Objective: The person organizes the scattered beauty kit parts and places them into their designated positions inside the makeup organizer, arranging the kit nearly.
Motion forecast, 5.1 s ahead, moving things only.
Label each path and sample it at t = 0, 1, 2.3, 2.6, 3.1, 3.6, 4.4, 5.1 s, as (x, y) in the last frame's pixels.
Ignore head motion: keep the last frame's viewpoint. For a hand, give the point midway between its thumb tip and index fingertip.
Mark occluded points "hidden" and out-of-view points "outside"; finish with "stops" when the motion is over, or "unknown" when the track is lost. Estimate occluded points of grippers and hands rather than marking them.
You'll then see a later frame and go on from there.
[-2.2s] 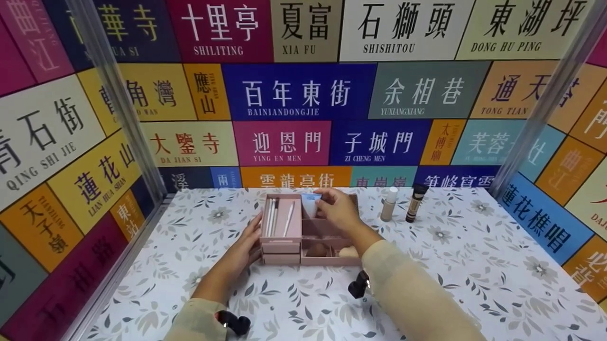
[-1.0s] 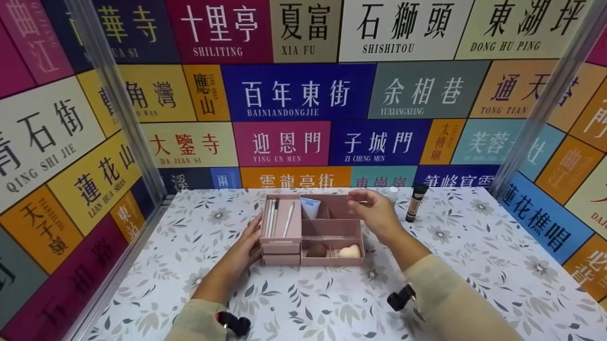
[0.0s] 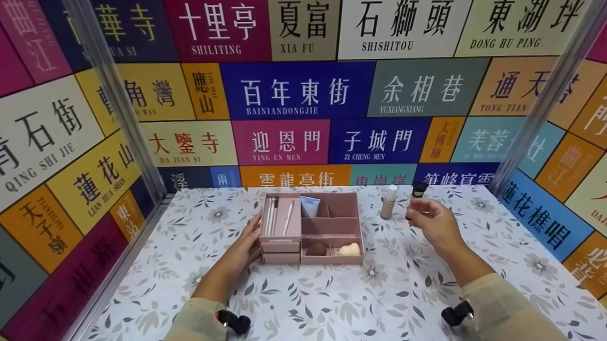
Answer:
black and beige makeup tube: (416, 197) (416, 197) (415, 202) (408, 207) (393, 201) (371, 198) (340, 192) (325, 200)
right hand: (413, 201) (432, 180) (427, 180) (422, 183) (408, 177) (388, 173) (355, 171) (336, 182)

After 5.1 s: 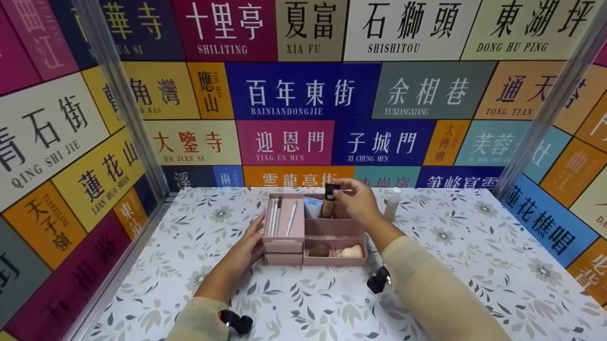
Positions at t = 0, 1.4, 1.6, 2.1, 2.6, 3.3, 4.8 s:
right hand: (339, 184) (379, 186) (387, 187) (405, 187) (409, 188) (401, 189) (398, 186)

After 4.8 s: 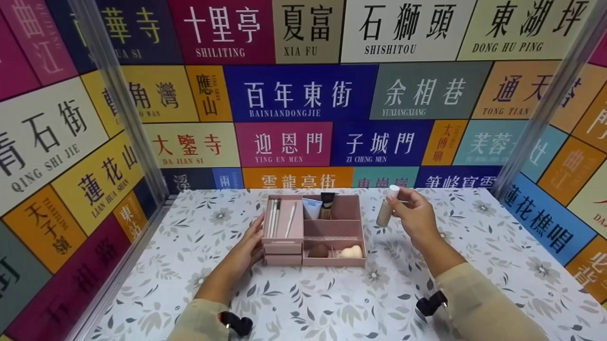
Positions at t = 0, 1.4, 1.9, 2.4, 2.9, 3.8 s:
foundation bottle with white cap: (387, 207) (352, 198) (350, 199) (347, 206) stops
right hand: (396, 187) (361, 180) (359, 181) (353, 190) (350, 198) (354, 196)

